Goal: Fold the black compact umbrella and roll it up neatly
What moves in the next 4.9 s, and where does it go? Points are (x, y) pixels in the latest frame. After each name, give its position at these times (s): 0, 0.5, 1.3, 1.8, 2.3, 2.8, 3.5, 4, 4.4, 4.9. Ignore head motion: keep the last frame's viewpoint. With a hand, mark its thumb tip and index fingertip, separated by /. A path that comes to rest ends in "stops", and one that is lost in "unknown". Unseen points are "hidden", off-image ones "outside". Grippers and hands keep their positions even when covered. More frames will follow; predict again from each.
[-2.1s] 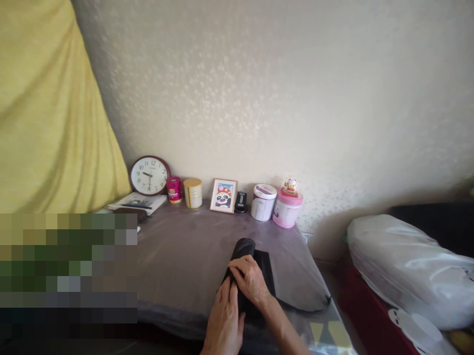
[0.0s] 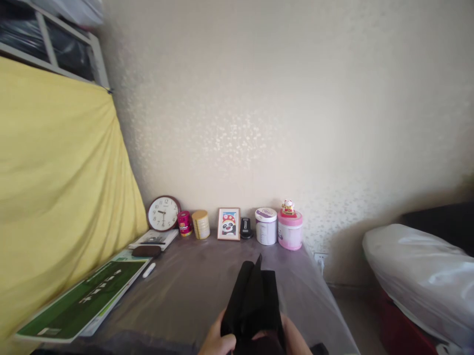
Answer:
black compact umbrella: (250, 304) (255, 309) (258, 310) (253, 309) (253, 308) (252, 307) (253, 307) (254, 309) (252, 309) (247, 315)
left hand: (238, 339)/(238, 308) (236, 351)/(233, 304) outside/(234, 305) outside/(235, 313) (241, 345)/(239, 316) (237, 353)/(244, 314) (239, 341)/(238, 303) (239, 347)/(236, 303) outside/(237, 306) outside/(228, 344)

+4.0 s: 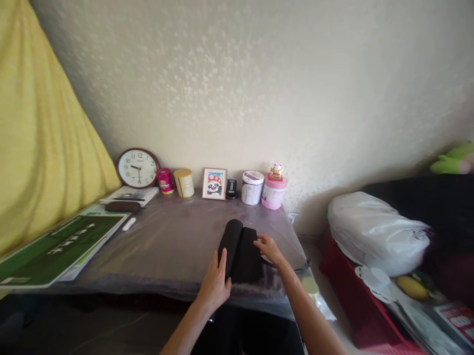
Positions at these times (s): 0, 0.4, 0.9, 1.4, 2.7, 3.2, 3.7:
left hand: (225, 278)/(224, 249) (224, 286)/(224, 251) (219, 286)/(216, 277) (234, 289)/(236, 301) (238, 288)/(223, 266) (234, 296)/(225, 266) (233, 300)/(226, 267)
right hand: (256, 241)/(254, 238) (239, 234)/(241, 229) (224, 237)/(235, 225) (229, 236)/(239, 227) (240, 230)/(245, 224) (243, 231)/(249, 225) (243, 232)/(248, 226)

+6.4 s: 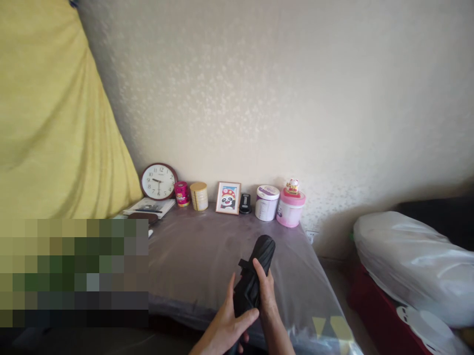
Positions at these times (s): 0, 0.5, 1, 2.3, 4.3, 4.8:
black compact umbrella: (253, 278) (252, 276) (252, 274) (249, 276) (266, 277) (258, 271)
left hand: (254, 310)/(232, 275) (242, 307)/(243, 272) (241, 306)/(249, 276) (226, 321)/(237, 282) (239, 305)/(238, 288) (237, 305)/(232, 302)
right hand: (256, 261)/(254, 260) (255, 268)/(260, 258) (260, 279)/(260, 280) (251, 270)/(246, 265) (297, 283)/(289, 275) unknown

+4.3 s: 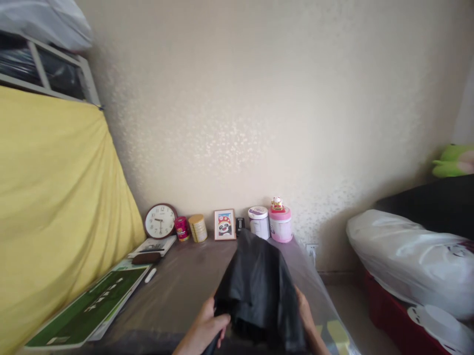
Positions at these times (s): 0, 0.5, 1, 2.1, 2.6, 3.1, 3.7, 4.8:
black compact umbrella: (257, 288) (248, 281) (253, 285) (261, 295) (261, 299) (263, 297) (262, 297) (266, 300)
left hand: (232, 313)/(232, 300) (230, 315)/(227, 315) (243, 326)/(241, 297) (239, 336)/(240, 295) (241, 350)/(251, 310) (249, 328)/(250, 304) (252, 327)/(254, 296) (246, 344)/(249, 297)

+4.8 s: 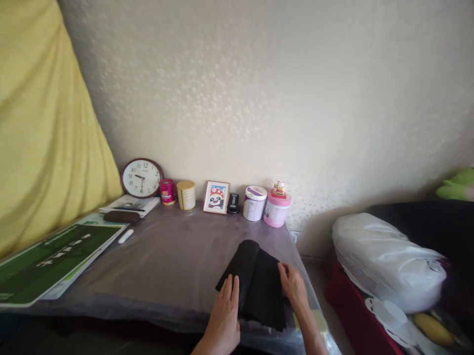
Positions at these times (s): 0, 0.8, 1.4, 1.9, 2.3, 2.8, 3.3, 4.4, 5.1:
left hand: (228, 324)/(237, 279) (228, 324)/(234, 278) (227, 313)/(225, 285) (236, 308)/(237, 282) (230, 322)/(238, 283) (230, 323)/(236, 278) (231, 318)/(236, 276) (230, 321)/(233, 286) (236, 315)/(240, 279)
right hand: (280, 264)/(279, 265) (246, 259)/(244, 255) (233, 261)/(231, 262) (231, 269)/(225, 271) (233, 267)/(227, 269) (243, 242)/(238, 243) (281, 266)/(277, 268) unknown

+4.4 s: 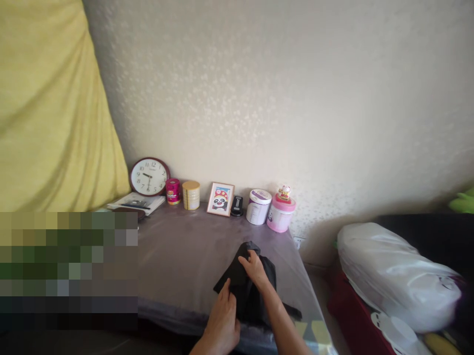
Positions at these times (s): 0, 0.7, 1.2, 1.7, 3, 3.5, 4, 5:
black compact umbrella: (248, 284) (247, 284) (245, 284) (244, 282) (247, 276) (259, 287) (261, 291) (253, 289)
left hand: (231, 326)/(235, 290) (237, 320)/(241, 283) (225, 331)/(237, 282) (223, 326)/(234, 278) (232, 312)/(237, 273) (235, 326)/(235, 280) (233, 333)/(237, 285) (239, 323)/(240, 294)

